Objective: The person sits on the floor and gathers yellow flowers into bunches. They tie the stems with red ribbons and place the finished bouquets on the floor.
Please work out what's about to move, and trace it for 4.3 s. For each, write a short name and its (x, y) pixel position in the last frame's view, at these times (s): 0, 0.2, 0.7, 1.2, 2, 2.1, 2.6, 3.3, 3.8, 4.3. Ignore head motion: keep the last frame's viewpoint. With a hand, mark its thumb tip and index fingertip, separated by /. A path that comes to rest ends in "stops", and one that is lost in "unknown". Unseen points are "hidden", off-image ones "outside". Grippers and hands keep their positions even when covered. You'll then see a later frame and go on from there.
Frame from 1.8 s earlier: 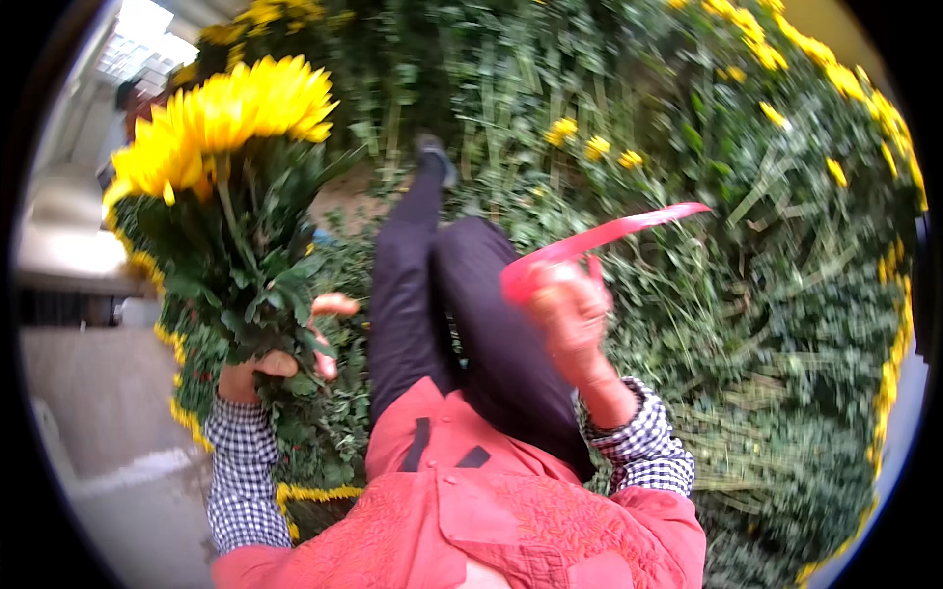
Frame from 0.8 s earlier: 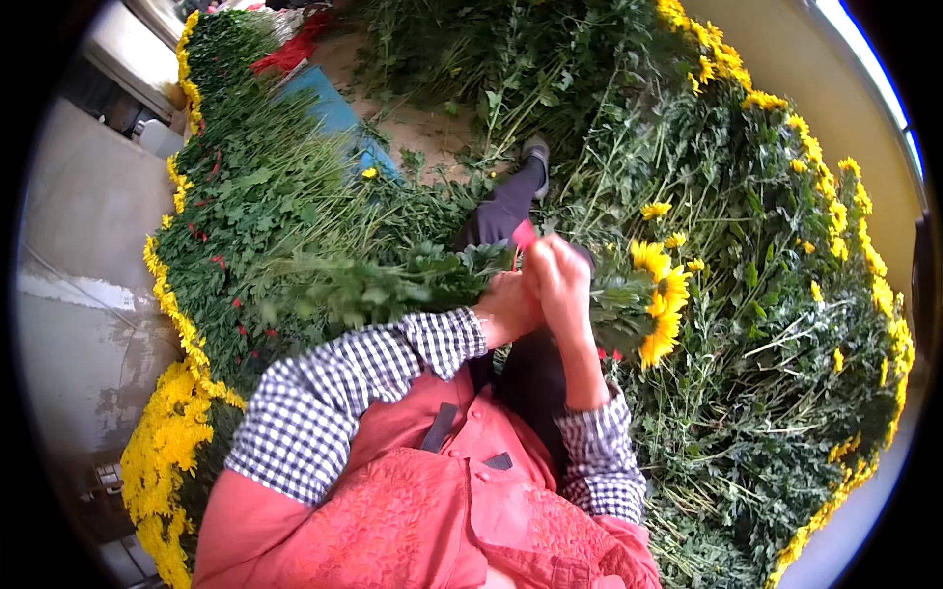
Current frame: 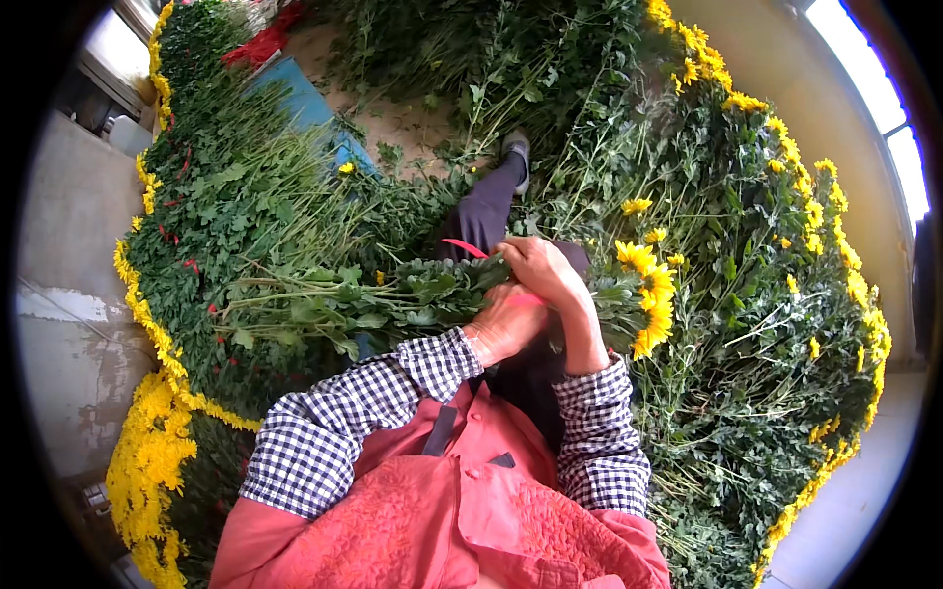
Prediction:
bouquet of yellow chrysanthemums: (471, 294) (456, 290) (467, 292) (466, 286) (451, 289) (436, 294) (441, 292) (454, 291) (453, 287) (489, 321)
red ribbon strip: (494, 268) (494, 280) (552, 268) (530, 293) (535, 277) (528, 279) (544, 312) (557, 312) (549, 303) (538, 312)
left hand: (544, 313)/(541, 312) (545, 307)/(545, 304) (553, 304)/(544, 299) (537, 277)/(539, 275) (542, 276)/(546, 284) (542, 295)/(545, 292) (543, 296)/(544, 288) (552, 297)/(555, 290) (553, 277)/(545, 269) (503, 285)/(496, 282)
right hand: (498, 252)/(496, 250) (501, 264)/(495, 254) (555, 245)/(546, 243) (573, 257)/(567, 243) (533, 299)/(549, 295) (540, 301)/(553, 298) (545, 300)/(556, 302) (553, 296)/(553, 283) (559, 279)/(550, 276) (566, 333)/(568, 330)

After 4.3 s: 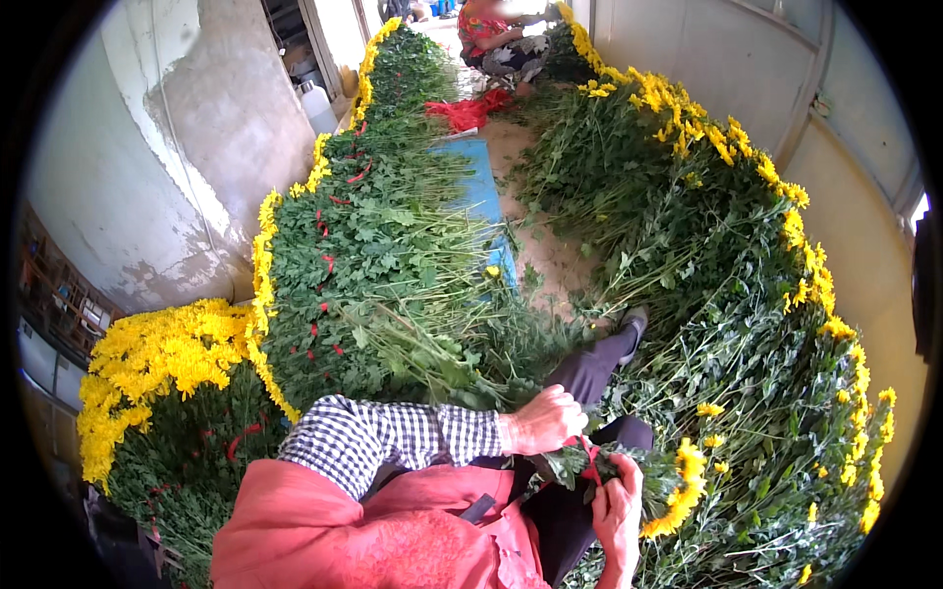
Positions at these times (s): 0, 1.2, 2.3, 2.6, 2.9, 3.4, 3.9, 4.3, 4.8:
bouquet of yellow chrysanthemums: (553, 449) (553, 419) (548, 414) (545, 419) (531, 405) (356, 178) (385, 247) hidden hidden
red ribbon strip: (591, 461) (592, 462) (618, 466) (616, 460) (614, 453) (345, 155) (336, 238) hidden hidden
left hand: (576, 428)/(573, 423) (602, 451)/(602, 455) (618, 457)/(614, 448) (593, 478)/(588, 469) (578, 444)/(591, 422) (367, 177)/(361, 170) (406, 272)/(389, 273) (690, 324)/(694, 307) (680, 421)/(669, 422)
right hand: (605, 484)/(607, 483) (612, 468)/(618, 468) (621, 467)/(623, 458) (627, 463)/(630, 461) (640, 457)/(644, 446) (681, 434)/(691, 429) (690, 500)/(688, 500) (596, 530)/(600, 522) (665, 485)/(673, 483)

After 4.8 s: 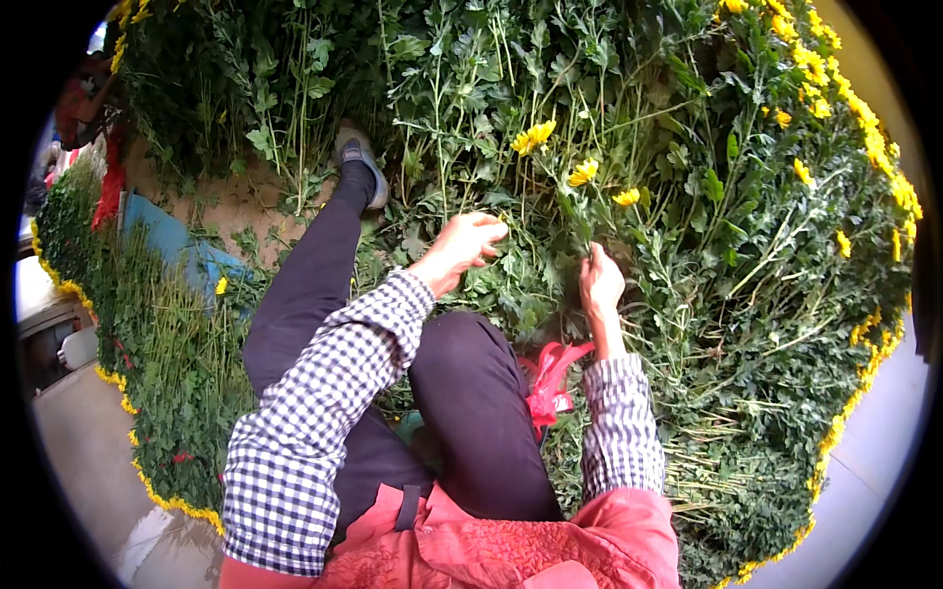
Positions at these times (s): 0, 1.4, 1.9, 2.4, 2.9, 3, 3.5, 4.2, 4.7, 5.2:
bunch of yellow chrysanthemum stems: (567, 236) (372, 149) (388, 175) (404, 216) (421, 233) (434, 229) (548, 218) (562, 214) (343, 203) (302, 216)
left hand: (510, 225)/(504, 223) (268, 62)/(280, 53) (290, 129)/(319, 110) (415, 139)/(461, 132) (388, 149)/(408, 185) (390, 144)/(406, 194) (480, 146)/(497, 191) (519, 153)/(557, 145) (406, 169)/(438, 170) (429, 165)/(447, 164)
right hand: (585, 263)/(592, 250) (605, 442)/(607, 438) (650, 298)/(666, 285) (505, 297)/(527, 241) (539, 279)/(544, 250) (606, 244)/(630, 223) (725, 223)/(739, 229) (582, 230)/(587, 200) (505, 166)/(517, 156) (493, 235)/(490, 211)

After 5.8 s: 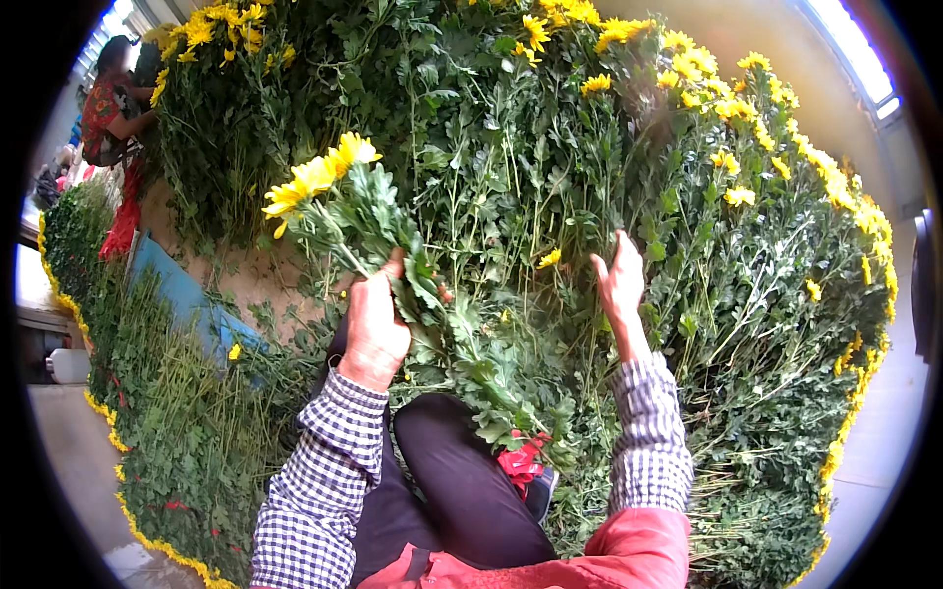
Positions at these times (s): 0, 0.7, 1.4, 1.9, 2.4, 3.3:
bunch of yellow chrysanthemum stems: (405, 280) (439, 283) (447, 294) (490, 292) (442, 312) (436, 328)
left hand: (387, 258)/(413, 260) (433, 271)/(454, 277) (438, 272)/(460, 278) (488, 289)/(504, 286) (445, 306)/(455, 301) (424, 306)/(451, 309)
right hand: (592, 261)/(614, 239) (606, 357)/(611, 347) (560, 336)/(563, 329) (540, 336)/(542, 333) (542, 341)/(547, 335) (584, 355)/(592, 339)

